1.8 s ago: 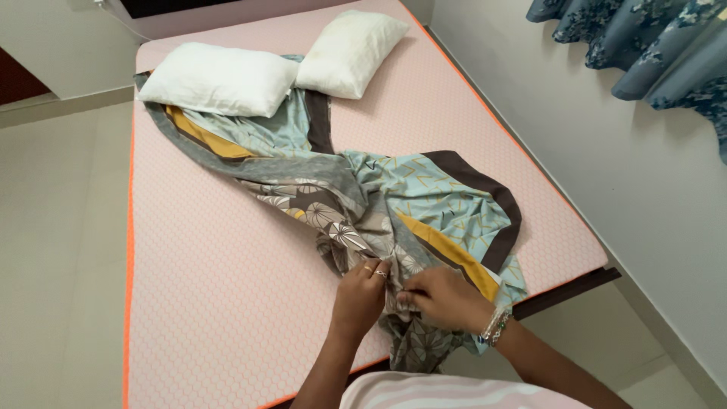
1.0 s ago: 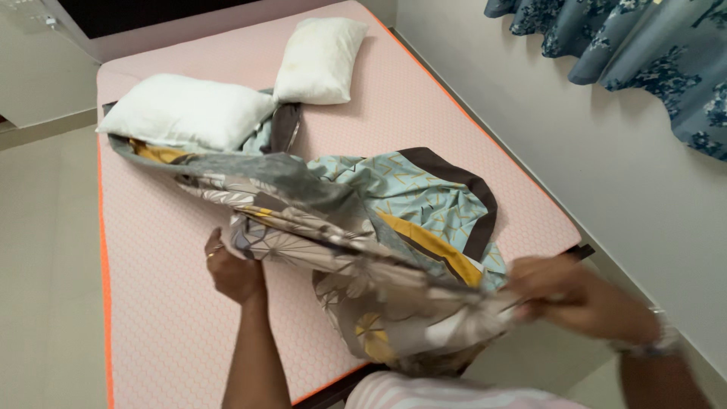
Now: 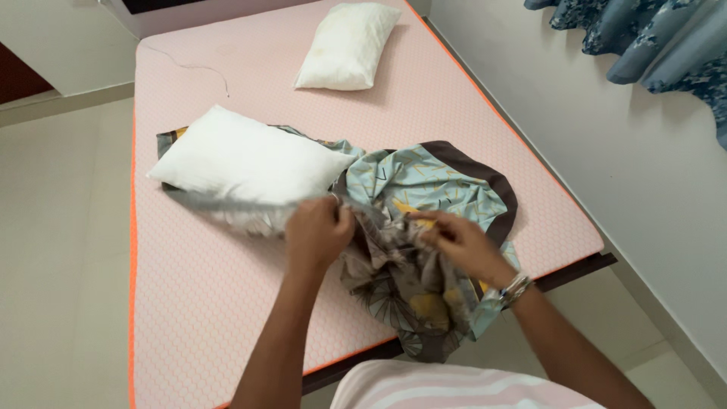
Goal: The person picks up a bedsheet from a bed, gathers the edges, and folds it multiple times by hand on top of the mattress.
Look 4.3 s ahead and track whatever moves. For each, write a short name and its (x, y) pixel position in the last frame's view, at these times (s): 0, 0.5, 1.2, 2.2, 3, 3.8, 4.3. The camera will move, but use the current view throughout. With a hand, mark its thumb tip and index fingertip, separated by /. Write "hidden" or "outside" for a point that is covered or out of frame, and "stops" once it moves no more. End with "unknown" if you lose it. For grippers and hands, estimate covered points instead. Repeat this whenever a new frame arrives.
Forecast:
patterned brown and teal bedsheet: (398, 233) (381, 230) (371, 232) (378, 239) (369, 168) (416, 202) (413, 211)
large white pillow: (244, 159) (235, 168) (235, 168) (227, 163) hidden (293, 138) (293, 138)
left hand: (345, 207)/(337, 214) (369, 262)/(365, 261) (338, 258)/(334, 250) (283, 220)/(292, 211) (370, 64)/(368, 55) (493, 201)/(496, 187) (462, 203)/(463, 195)
right hand: (421, 238)/(411, 217) (387, 272)/(378, 265) (375, 265)/(376, 263) (479, 305)/(477, 305) (521, 163)/(503, 163) (507, 190)/(493, 196) (494, 215)/(492, 230)

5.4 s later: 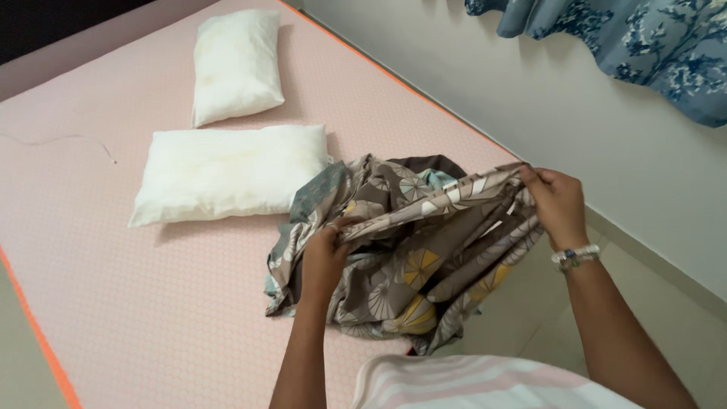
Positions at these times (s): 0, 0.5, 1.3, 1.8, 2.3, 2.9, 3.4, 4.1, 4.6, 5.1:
patterned brown and teal bedsheet: (392, 250) (358, 242) (394, 251) (367, 249) (364, 253) (375, 258) (364, 247) (375, 256) (382, 251) (378, 243)
left hand: (348, 246)/(355, 221) (406, 249)/(410, 231) (333, 253)/(328, 237) (381, 261)/(384, 245) (376, 278)/(371, 259) (343, 294)/(337, 276) (377, 291)/(375, 278) (315, 290)/(315, 288) (332, 189)/(329, 183) (392, 269)/(387, 264)
right hand: (521, 169)/(521, 184) (429, 253)/(413, 225) (572, 192)/(569, 190) (432, 243)/(432, 216) (451, 234)/(440, 226) (487, 200)/(480, 192) (388, 277)/(379, 268) (444, 229)/(443, 223) (472, 138)/(477, 155) (433, 272)/(429, 263)

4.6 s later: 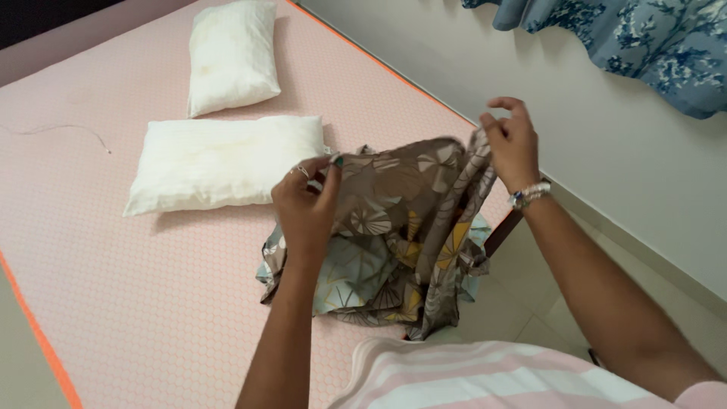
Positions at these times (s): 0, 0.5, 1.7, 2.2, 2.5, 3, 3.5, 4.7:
patterned brown and teal bedsheet: (386, 233) (382, 226) (370, 235) (370, 230) (376, 234) (407, 223) (421, 208) (441, 205)
left hand: (336, 169)/(334, 163) (397, 251)/(391, 246) (396, 251)/(397, 246) (407, 242)/(408, 236) (424, 242)/(426, 236) (461, 235)/(456, 224) (465, 238)/(457, 224) (460, 234)/(448, 217)
right hand: (476, 119)/(480, 137) (436, 254)/(433, 246) (433, 208)/(440, 203) (423, 247)/(432, 234) (446, 243)/(439, 236) (469, 219)/(461, 214) (480, 219)/(477, 215) (521, 147)/(508, 147)

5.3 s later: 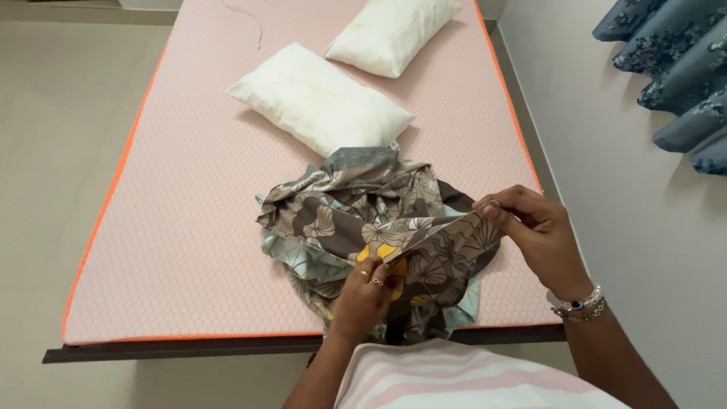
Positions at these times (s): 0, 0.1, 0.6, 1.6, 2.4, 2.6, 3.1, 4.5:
patterned brown and teal bedsheet: (381, 236) (379, 238) (384, 241) (393, 241) (392, 238) (390, 242) (390, 244) (357, 241)
left hand: (388, 285)/(386, 264) (396, 286)/(385, 264) (380, 266)/(376, 249) (307, 233)/(308, 232) (293, 257)/(302, 249) (306, 287)/(312, 277) (306, 286)/(313, 277) (283, 268)/(287, 262)
right hand: (491, 211)/(480, 208) (484, 212)/(474, 209) (497, 211)/(488, 208) (583, 172)/(571, 171) (597, 170)/(589, 169) (603, 168)/(593, 168) (611, 163)/(600, 164) (600, 203)/(585, 207)

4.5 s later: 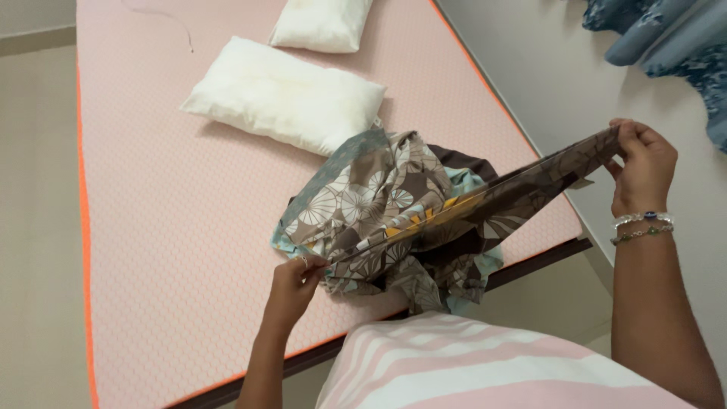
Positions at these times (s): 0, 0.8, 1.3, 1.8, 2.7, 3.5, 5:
patterned brown and teal bedsheet: (398, 222) (392, 224) (383, 214) (384, 215) (378, 218) stops
left hand: (327, 270)/(328, 264) (318, 266)/(323, 257) (372, 252)/(376, 243) (383, 250)/(385, 240) (379, 255)/(378, 251) (376, 231)/(356, 204) (390, 266)/(385, 266)
right hand: (624, 120)/(610, 128) (580, 156)/(575, 155) (389, 255)/(381, 237) (398, 252)/(400, 244) (463, 175)/(458, 189) (460, 146)/(450, 166) (424, 101)/(424, 119)

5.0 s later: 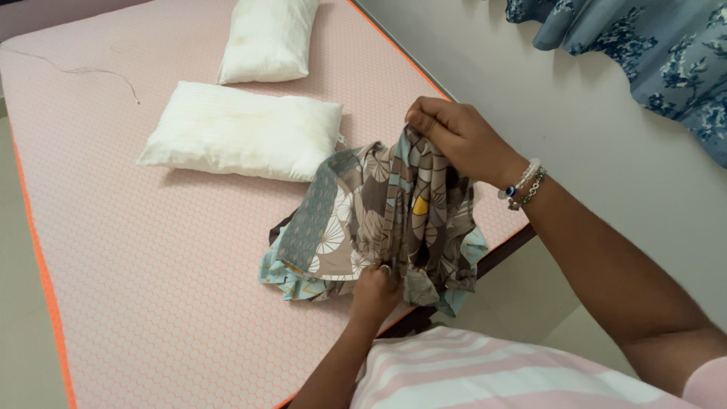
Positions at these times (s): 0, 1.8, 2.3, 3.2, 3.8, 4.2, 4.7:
patterned brown and teal bedsheet: (381, 227) (352, 135) (365, 238) (364, 238) (364, 227) (366, 223) (380, 216)
left hand: (400, 275)/(395, 276) (22, 54)/(15, 51) (221, 281)/(225, 270) (252, 308)/(251, 303) (394, 267)/(397, 260) (425, 256)/(427, 248) (444, 244)/(442, 235)
right hand: (413, 113)/(413, 130) (645, 38)/(617, 60) (549, 130)/(542, 139) (528, 156)/(530, 149) (460, 215)/(445, 216) (439, 223)/(439, 228) (451, 231)/(446, 226)

